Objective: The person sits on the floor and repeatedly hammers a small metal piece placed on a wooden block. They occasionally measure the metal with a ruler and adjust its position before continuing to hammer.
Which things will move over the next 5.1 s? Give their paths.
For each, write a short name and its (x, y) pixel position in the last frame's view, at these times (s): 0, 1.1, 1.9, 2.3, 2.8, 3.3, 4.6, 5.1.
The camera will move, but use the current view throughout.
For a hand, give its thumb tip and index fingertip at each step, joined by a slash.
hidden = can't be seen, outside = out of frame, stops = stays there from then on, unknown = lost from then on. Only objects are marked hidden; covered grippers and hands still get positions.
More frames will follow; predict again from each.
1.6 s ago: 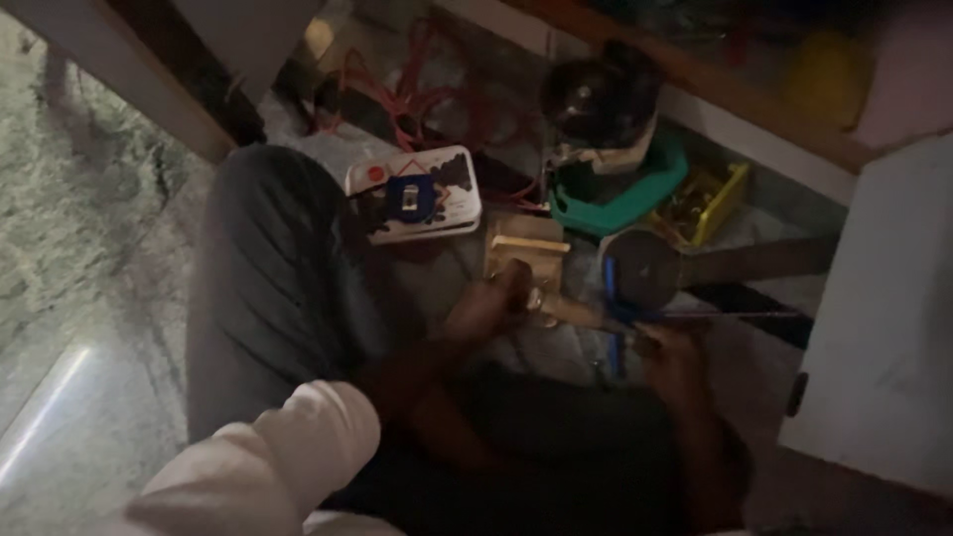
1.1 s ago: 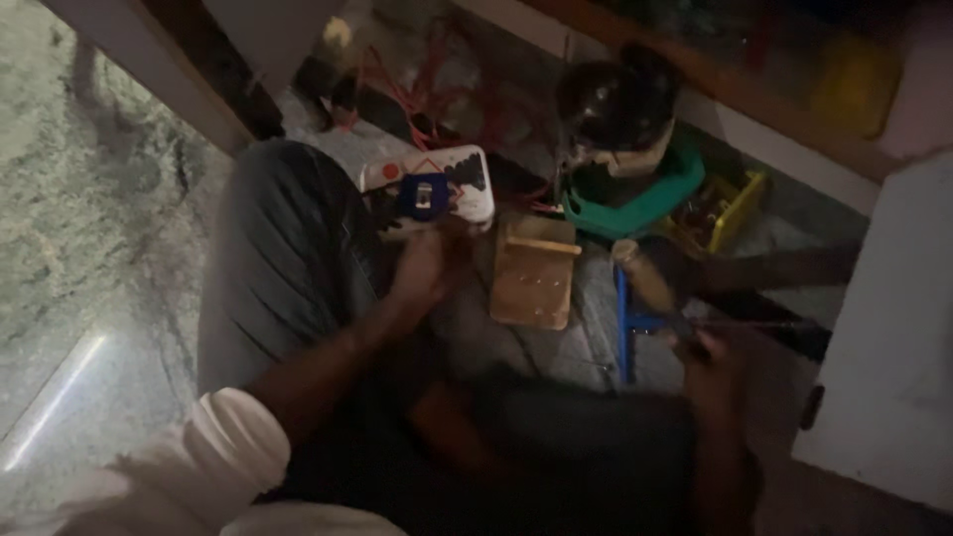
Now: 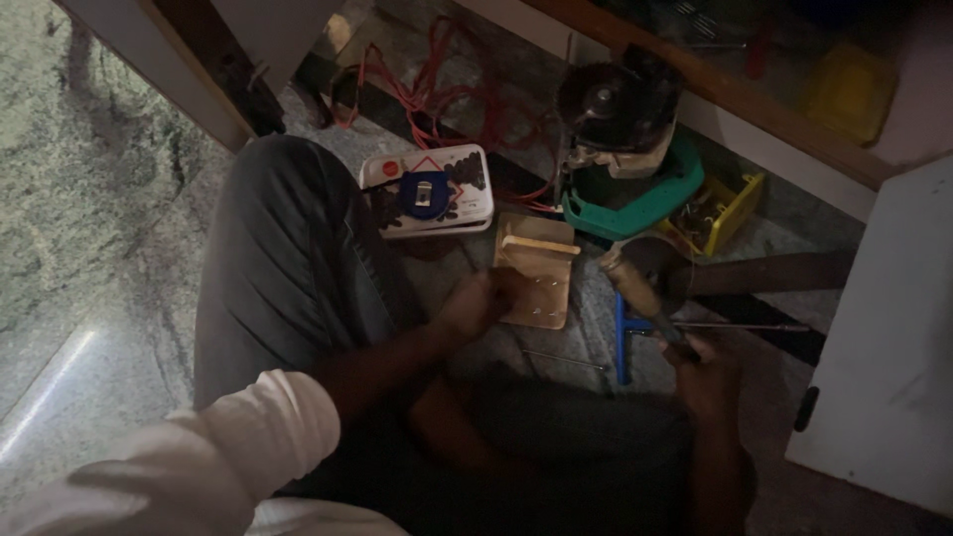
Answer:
wooden-handled chisel: (655, 313) (638, 317) (587, 326) (592, 317) (595, 316) (587, 325) (652, 305) (652, 306)
left hand: (512, 301)/(523, 296) (513, 292)/(517, 294) (512, 301)/(524, 264) (514, 302)/(519, 260) (514, 301)/(517, 266) (510, 279)/(513, 278) (489, 297)/(491, 300) (490, 300)/(492, 290)
right hand: (664, 346)/(668, 338) (653, 347)/(660, 347) (630, 342)/(628, 331) (630, 339)/(629, 328) (638, 341)/(630, 321) (630, 340)/(626, 330) (658, 338)/(670, 333) (659, 338)/(666, 346)

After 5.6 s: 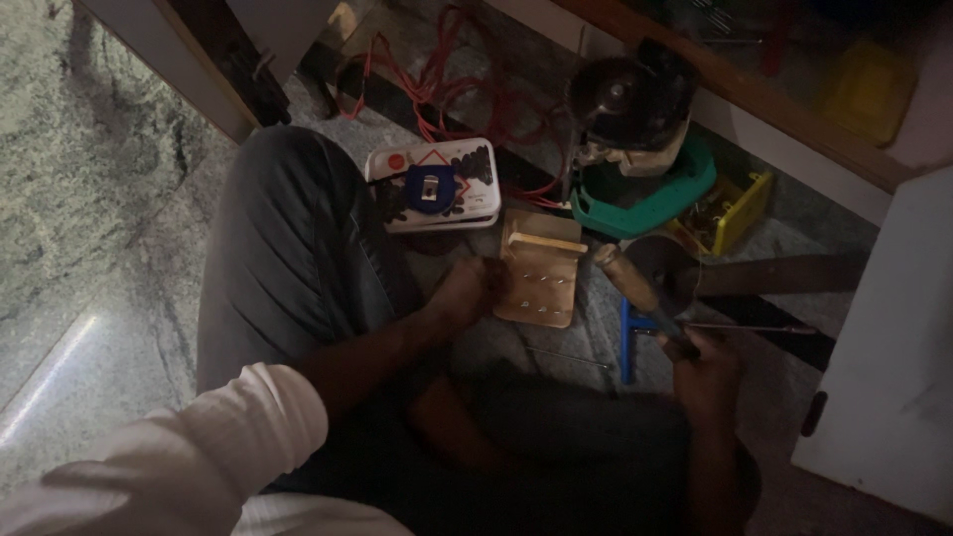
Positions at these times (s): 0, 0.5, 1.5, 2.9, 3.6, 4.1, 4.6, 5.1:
wooden-handled chisel: (652, 305) (648, 306) (571, 320) (570, 316) (605, 299) (638, 310) (606, 322) (545, 324)
left hand: (501, 288)/(504, 289) (498, 293)/(503, 293) (512, 299)/(511, 261) (508, 307)/(511, 250) (504, 310)/(512, 285) (499, 312)/(502, 310) (515, 310)/(521, 300) (519, 314)/(511, 287)
right hand: (664, 342)/(669, 343) (661, 342)/(667, 343) (623, 342)/(617, 326) (622, 346)/(619, 334) (642, 334)/(653, 328) (663, 354)/(668, 344) (645, 359)/(656, 349) (604, 366)/(611, 349)

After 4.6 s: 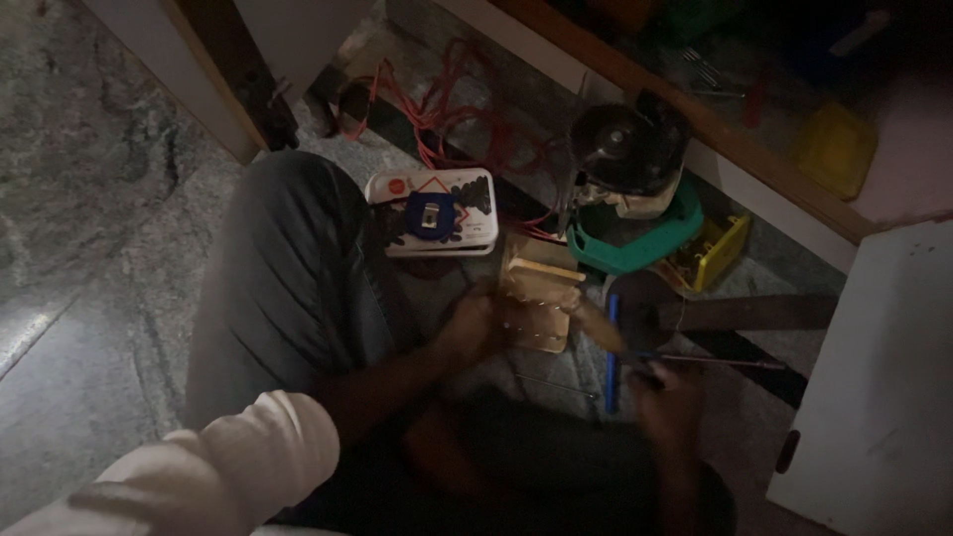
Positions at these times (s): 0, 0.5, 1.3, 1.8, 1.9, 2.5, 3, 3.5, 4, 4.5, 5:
wooden-handled chisel: (621, 350) (559, 350) (550, 344) (725, 352) (732, 354) (710, 296) stops
blue T-handle screwdriver: (664, 356) (664, 356) (664, 356) (664, 356) (664, 356) (664, 356) (664, 356) (677, 322) (795, 375) (848, 466) (731, 337)
left hand: (507, 324)/(513, 315) (513, 329)/(505, 302) (519, 311)/(522, 299) (496, 312)/(507, 292) (499, 328)/(507, 294) (505, 135)/(506, 126) (498, 106)/(497, 97) (525, 142)/(525, 144) (540, 222)/(546, 218) (584, 462)/(610, 502) (598, 344)/(613, 346)
right hand: (631, 378)/(641, 368) (592, 383)/(598, 366) (602, 383)/(607, 368) (676, 376)/(670, 373) (673, 377)/(668, 374) (671, 387)/(668, 385) (658, 347)/(664, 343) (634, 338)/(653, 331) (901, 453)/(921, 460) (846, 407)/(856, 411) (718, 314)/(732, 322)

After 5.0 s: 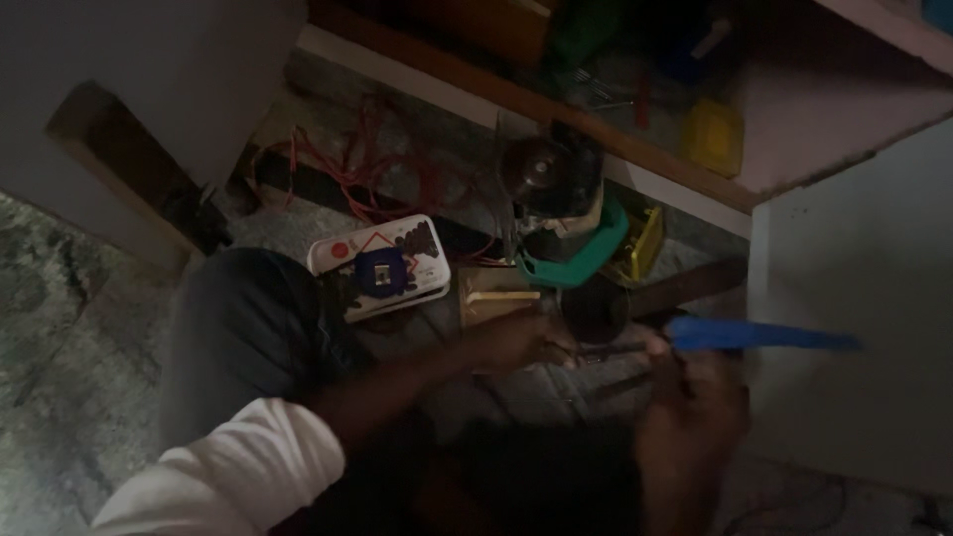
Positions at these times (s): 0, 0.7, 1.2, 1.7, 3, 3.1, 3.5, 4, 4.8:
blue T-handle screwdriver: (670, 344) (593, 356) (605, 352) (593, 356) (587, 383) (584, 386) (567, 478) (634, 442) (672, 442)
left hand: (567, 370)/(579, 366) (541, 366)/(539, 364) (532, 367)/(536, 360) (529, 368)/(535, 359) (523, 367)/(531, 359) (520, 367)/(531, 358) (518, 366)/(519, 358) (529, 359)/(537, 350) (519, 382)/(529, 354)
right hand: (659, 340)/(670, 340) (609, 356)/(615, 342) (595, 354)/(604, 340) (593, 356)/(601, 339) (577, 381)/(572, 371) (575, 385)/(572, 375) (554, 446)/(559, 428) (632, 442)/(651, 425) (654, 411)/(661, 427)

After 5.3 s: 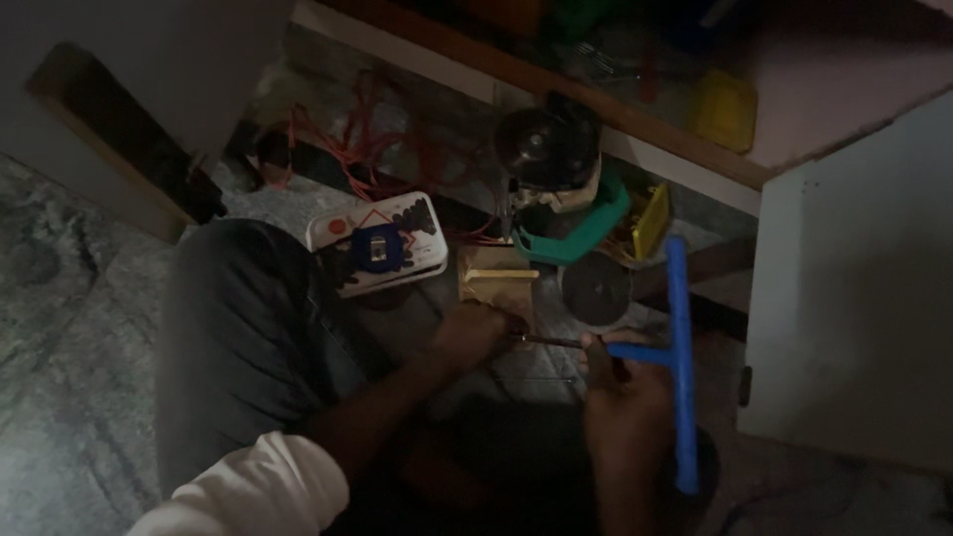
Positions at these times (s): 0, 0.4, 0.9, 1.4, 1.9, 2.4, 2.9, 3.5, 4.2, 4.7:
blue T-handle screwdriver: (608, 348) (582, 344) (568, 343) (580, 334) (575, 324) (576, 327) (568, 321) (574, 322) (651, 361) (765, 492)
left hand: (511, 340)/(519, 332) (506, 343)/(509, 338) (504, 339)/(505, 335) (515, 343)/(511, 337) (509, 338)/(506, 331) (507, 340)/(508, 330) (508, 334)/(513, 327) (507, 339)/(511, 329) (523, 339)/(529, 330) (568, 370)/(566, 359)
right hand: (583, 335)/(592, 353) (563, 345)/(567, 338) (557, 335)/(571, 340) (566, 328)/(582, 320) (561, 324)/(575, 310) (565, 320)/(572, 310) (547, 321)/(556, 314) (558, 321)/(566, 320) (623, 347)/(621, 360) (700, 378)/(690, 383)

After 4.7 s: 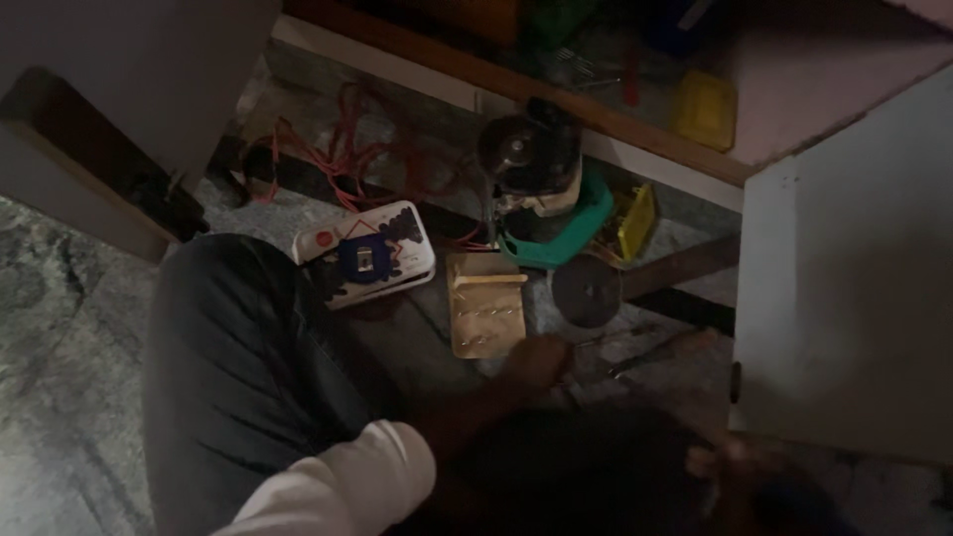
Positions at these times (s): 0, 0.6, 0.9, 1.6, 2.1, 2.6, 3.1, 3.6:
blue T-handle screwdriver: (752, 484) (581, 359) (564, 349) (532, 333) (538, 321) stops
left hand: (563, 371)/(561, 360) (479, 342)/(480, 324) (485, 340)/(478, 328) (484, 337)/(481, 334) stops
right hand: (685, 372)/(677, 378) (560, 352)/(554, 357) (541, 343)/(540, 346) (514, 338)/(518, 325) (517, 322)/(523, 315) (500, 320)/(508, 318) (498, 322)/(515, 320) (516, 322)/(524, 317)

